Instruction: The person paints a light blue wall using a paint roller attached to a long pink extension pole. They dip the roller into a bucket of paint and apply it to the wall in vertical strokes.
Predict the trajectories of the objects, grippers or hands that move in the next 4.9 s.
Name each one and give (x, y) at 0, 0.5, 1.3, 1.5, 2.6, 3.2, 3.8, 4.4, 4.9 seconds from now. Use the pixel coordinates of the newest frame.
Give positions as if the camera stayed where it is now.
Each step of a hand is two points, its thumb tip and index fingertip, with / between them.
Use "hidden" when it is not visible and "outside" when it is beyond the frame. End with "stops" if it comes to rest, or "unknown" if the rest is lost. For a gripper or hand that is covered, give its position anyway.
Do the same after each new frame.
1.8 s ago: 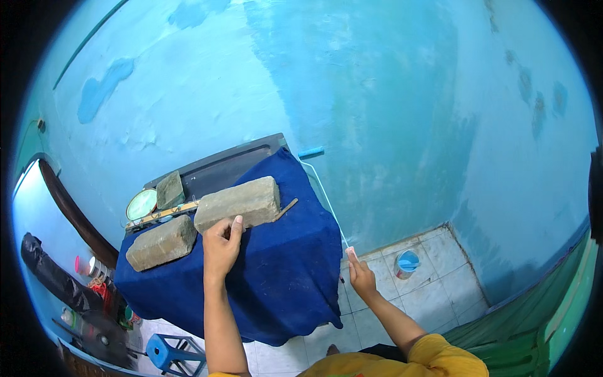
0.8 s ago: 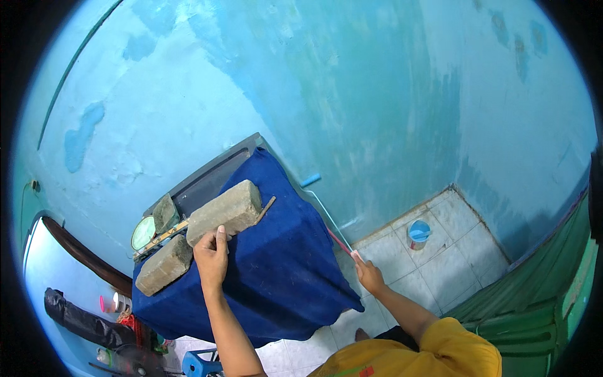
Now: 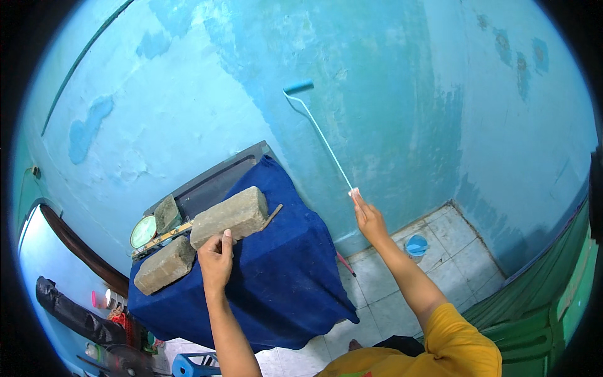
paint roller with orange handle: (325, 141) (336, 162) (344, 170) (338, 126) (341, 121) (356, 204) (358, 221) (347, 110) (340, 154)
right hand: (357, 208)/(357, 190) (375, 231)/(373, 214) (381, 231)/(379, 215) (375, 192)/(375, 174) (378, 187)/(377, 169) (386, 254)/(384, 241) (379, 246)/(379, 240) (385, 172)/(384, 153) (375, 217)/(373, 199)

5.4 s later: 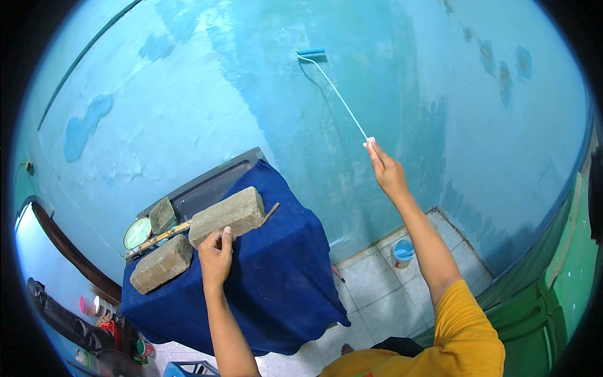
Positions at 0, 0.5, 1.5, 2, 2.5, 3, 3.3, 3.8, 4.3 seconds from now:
paint roller with orange handle: (341, 99) (349, 179) (349, 222) (369, 257) (370, 319) (362, 336) (364, 342) (376, 350) (378, 351)
left hand: (229, 229)/(228, 244) (226, 229)/(227, 245) (225, 231)/(220, 249) (225, 228)/(223, 241) (250, 292)/(251, 299) (273, 371)/(274, 374) (267, 369)/(269, 372) (278, 357)/(280, 360) (310, 345)/(310, 348)
right hand: (375, 155)/(375, 138) (380, 228)/(379, 214) (370, 250)/(369, 243) (385, 297)/(393, 294) (393, 336)/(400, 333) (390, 337)/(396, 338) (384, 342)/(393, 343) (392, 361)/(402, 362) (392, 367)/(404, 366)

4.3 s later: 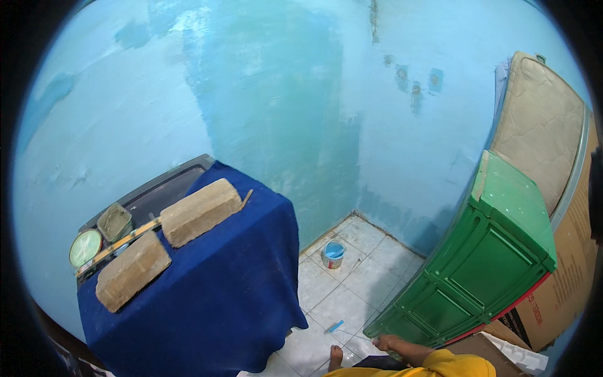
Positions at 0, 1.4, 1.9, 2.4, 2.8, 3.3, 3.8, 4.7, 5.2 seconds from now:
paint roller with orange handle: (351, 335) (366, 274) (372, 262) (378, 259) (383, 256) (388, 252) (386, 255) (369, 251) (385, 249)
left hand: (293, 339)/(293, 344) (329, 238)/(328, 246) (340, 215)/(340, 222) (359, 189)/(359, 197) (366, 183)/(366, 190) (339, 206)/(338, 214) (315, 274)/(313, 284) (278, 264)/(274, 270) (239, 238)/(236, 243)
right hand: (372, 344)/(381, 341) (372, 275)/(375, 276) (378, 264)/(384, 269) (388, 244)/(393, 250) (393, 244)/(398, 250) (392, 253)/(397, 260) (399, 256)/(408, 259) (382, 246)/(393, 245) (392, 250)/(396, 258)

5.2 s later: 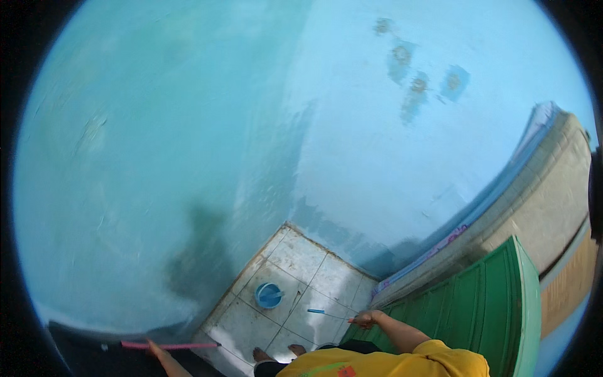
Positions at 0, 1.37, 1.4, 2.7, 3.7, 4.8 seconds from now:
paint roller with orange handle: (337, 317) (426, 142) (434, 136) (463, 92) (426, 86) (312, 62)
long pink extension pole: (170, 346) (313, 287) (317, 285) (333, 291) (319, 297) hidden
left hand: (143, 322)/(143, 325) (326, 279)/(328, 282) (331, 277)/(331, 281) (364, 262)/(365, 266) (348, 252)/(350, 257) (300, 276)/(303, 264)
right hand: (348, 320)/(353, 327) (403, 243)/(397, 237) (409, 236)/(402, 229) (448, 150)/(425, 139) (399, 173)/(382, 150) (344, 246)/(317, 196)

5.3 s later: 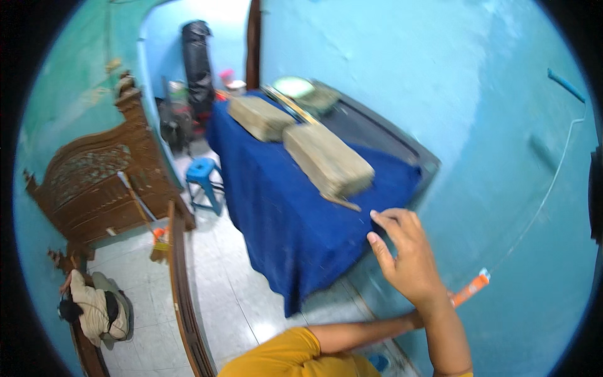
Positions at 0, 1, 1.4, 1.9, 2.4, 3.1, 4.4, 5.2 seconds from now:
paint roller with orange handle: (543, 205) (504, 122) (508, 130) (513, 118) (510, 117) (503, 120) (505, 97) (502, 123)
long pink extension pole: hidden (395, 314) (427, 304) (447, 313) (443, 315) (440, 315) (424, 336) (439, 325)
small brown wooden stick: (342, 202) (465, 262) (473, 273) (476, 272) (473, 266) (471, 259) (470, 269) hidden
left hand: (452, 302)/(455, 305) (441, 252)/(448, 249) (465, 225)/(472, 229) (476, 219)/(487, 222) (473, 220)/(482, 222) (469, 222)/(478, 225) (476, 237)/(481, 235) (476, 233)/(476, 229)
right hand: (375, 238)/(380, 217) (460, 271)/(463, 265) (464, 284)/(469, 279) (468, 279)/(471, 273) (464, 274)/(468, 272) (460, 271)/(467, 267) (464, 264)/(467, 265) (451, 272)/(464, 265)

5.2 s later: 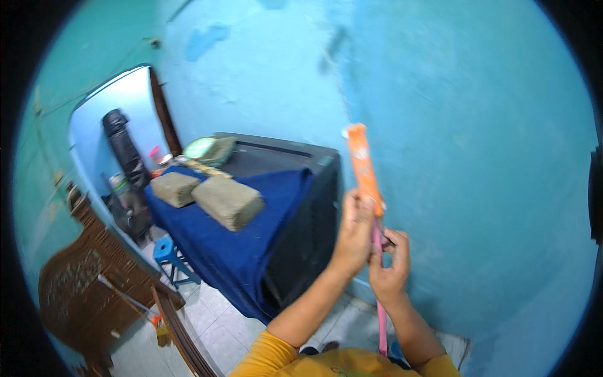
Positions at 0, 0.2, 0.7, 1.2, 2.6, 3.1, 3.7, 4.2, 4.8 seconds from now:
paint roller with orange handle: (340, 90) (369, 90) (514, 153) hidden (432, 362) (429, 357) (436, 353) (433, 345) (432, 347)
long pink extension pole: (381, 297) (402, 288) (458, 309) (484, 365) outside outside outside outside outside
left hand: (366, 199)/(371, 195) (391, 200)/(398, 194) (487, 260)/(494, 248) (537, 333)/(540, 331) outside (394, 368)/(383, 370) (402, 336)/(398, 336) (400, 322)/(395, 322) (402, 323)/(397, 323)
right hand: (373, 244)/(383, 231) (387, 260)/(395, 250) (445, 293)/(449, 293) (479, 348)/(481, 352) outside outside outside outside outside

